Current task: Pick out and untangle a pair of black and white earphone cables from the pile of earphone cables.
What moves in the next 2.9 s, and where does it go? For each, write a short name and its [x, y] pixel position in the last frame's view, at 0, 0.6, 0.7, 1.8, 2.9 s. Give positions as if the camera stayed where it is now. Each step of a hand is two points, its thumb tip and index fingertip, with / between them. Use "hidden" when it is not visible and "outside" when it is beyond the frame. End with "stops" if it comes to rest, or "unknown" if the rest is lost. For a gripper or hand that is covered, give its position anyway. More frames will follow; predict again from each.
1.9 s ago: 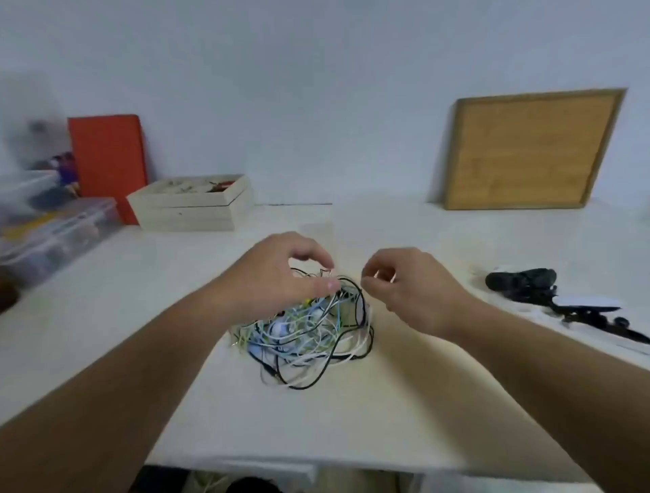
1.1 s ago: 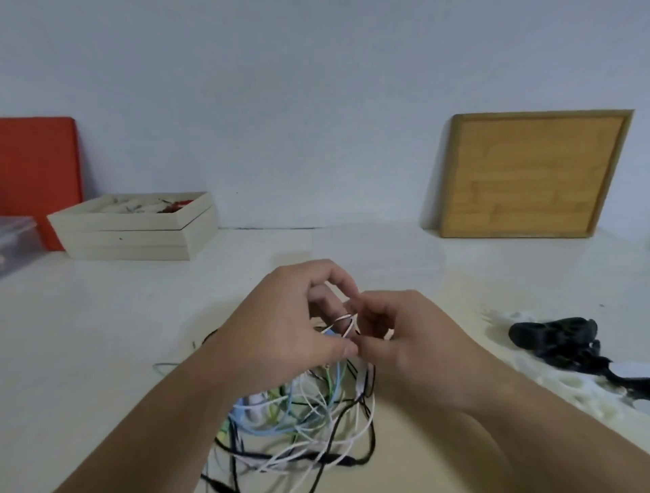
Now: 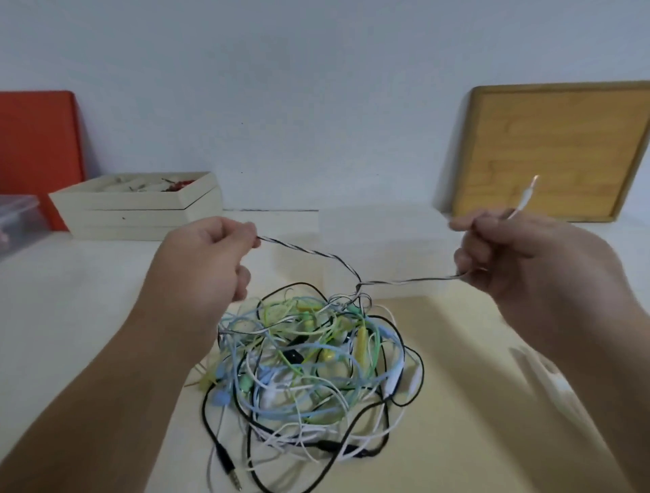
black and white striped earphones: [361, 283] [400, 302] [405, 312] [336, 251] [364, 283]
tangled pile of colored earphones: [313, 378] [313, 378] [313, 378] [313, 378] [333, 377]
left hand: [246, 225]/[257, 247] [378, 301]/[396, 312] [384, 310]/[400, 327] [294, 206]/[326, 229] [366, 333]/[346, 317]
right hand: [475, 222]/[457, 230] [358, 292]/[366, 281] [363, 291]/[380, 288] [383, 304]/[373, 301] [369, 305]/[368, 313]

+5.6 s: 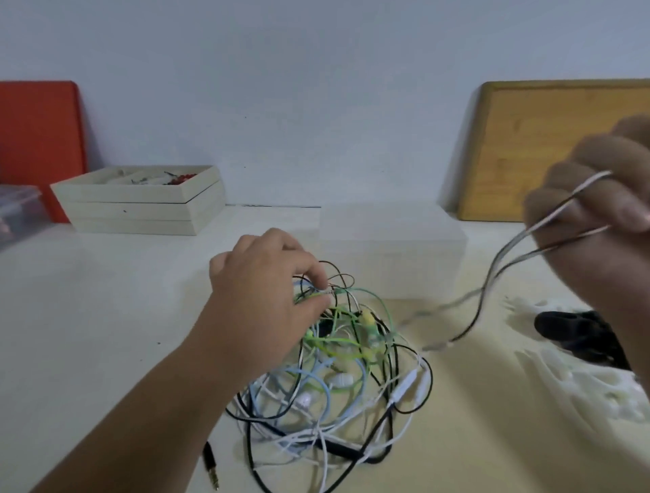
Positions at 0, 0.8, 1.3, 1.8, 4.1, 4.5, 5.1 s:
black and white striped earphones: hidden [434, 348] [474, 233] [497, 330] hidden hidden [457, 283]
tangled pile of colored earphones: hidden [329, 388] [324, 374] [290, 366] hidden [352, 373] [307, 338]

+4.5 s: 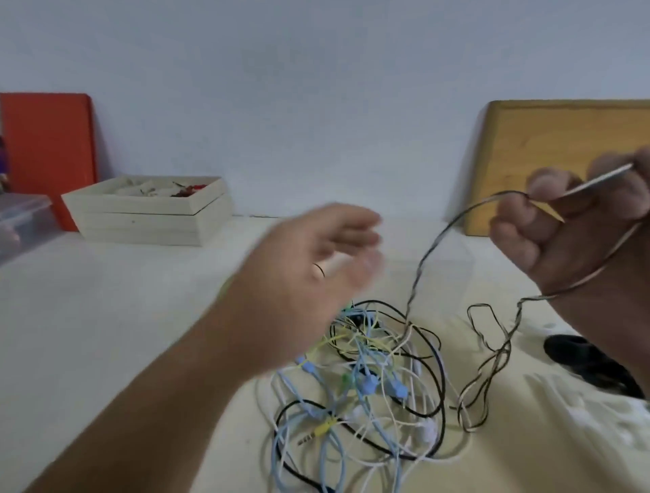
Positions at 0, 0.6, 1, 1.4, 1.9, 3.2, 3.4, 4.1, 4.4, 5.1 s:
black and white striped earphones: hidden [467, 307] [460, 386] [458, 370] [463, 312] [471, 330] [470, 312] [480, 369] [485, 357] [462, 316]
tangled pile of colored earphones: [355, 386] [310, 350] [332, 372] [330, 370] [327, 343] [325, 368] [335, 354] [340, 374] [341, 364] [344, 361]

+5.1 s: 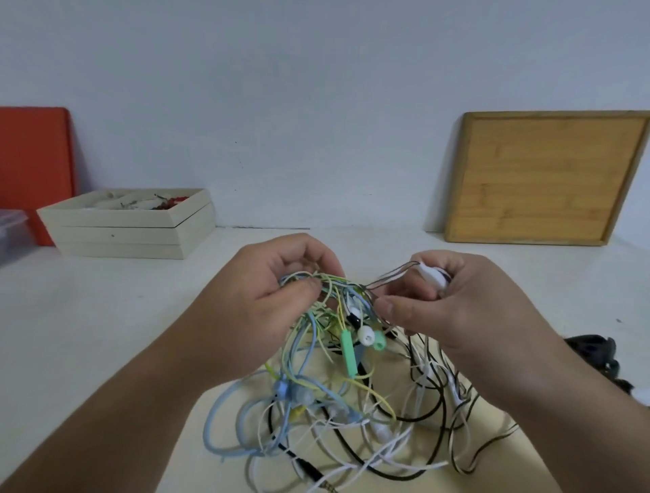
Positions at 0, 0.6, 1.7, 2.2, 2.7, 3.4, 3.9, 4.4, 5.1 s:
black and white striped earphones: [432, 325] [428, 307] [411, 286] [396, 272] [385, 274] [432, 331] [431, 343] [438, 342] [448, 344]
tangled pile of colored earphones: [330, 371] [328, 376] [336, 394] [329, 386] [332, 384] [348, 407] [339, 398] [325, 374] [336, 371]
left hand: [317, 278]/[344, 280] [307, 291]/[320, 260] [358, 304]/[373, 296] [332, 266]/[339, 255] [303, 235]/[315, 247] [400, 335]/[399, 326] [371, 303]/[381, 297] [260, 255]/[247, 251] [226, 204]/[250, 183]
right hand: [368, 311]/[420, 315] [389, 280]/[392, 276] [377, 317]/[426, 281] [351, 322]/[387, 306] [380, 309]/[411, 310] [391, 269]/[398, 302] [399, 296]/[391, 321] [413, 305]/[392, 314] [445, 307]/[430, 329]

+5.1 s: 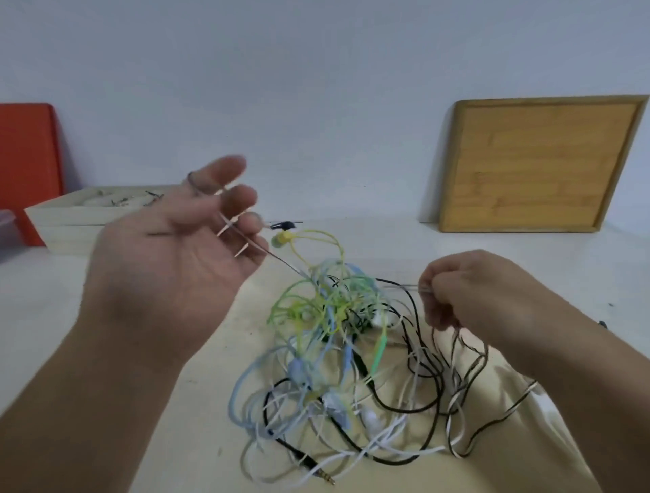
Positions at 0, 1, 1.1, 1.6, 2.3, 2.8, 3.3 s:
black and white striped earphones: [442, 330] [448, 334] [458, 325] [474, 356] [463, 357] [435, 336] [451, 342]
tangled pile of colored earphones: [330, 361] [337, 381] [326, 375] [278, 348] [284, 351] [293, 336] [285, 338]
left hand: [215, 196]/[238, 173] [387, 326]/[373, 259] [336, 302]/[336, 286] [264, 275]/[265, 251] [330, 309]/[315, 269] [257, 278]/[253, 268] [140, 277]/[155, 252]
right hand: [439, 295]/[424, 317] [398, 258]/[383, 257] [429, 236]/[414, 239] [445, 247]/[454, 246] [322, 324]/[319, 312] [430, 227]/[445, 250] [462, 195]/[445, 206]

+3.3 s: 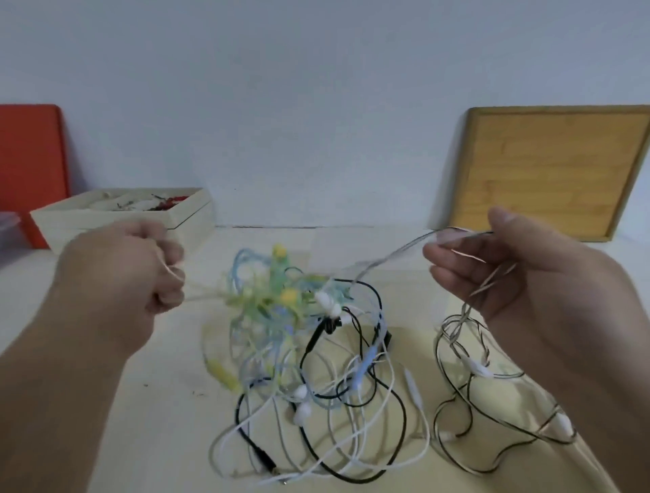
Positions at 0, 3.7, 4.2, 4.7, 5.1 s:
black and white striped earphones: [477, 361] hidden hidden hidden [492, 382]
tangled pile of colored earphones: [300, 351] hidden hidden hidden [309, 392]

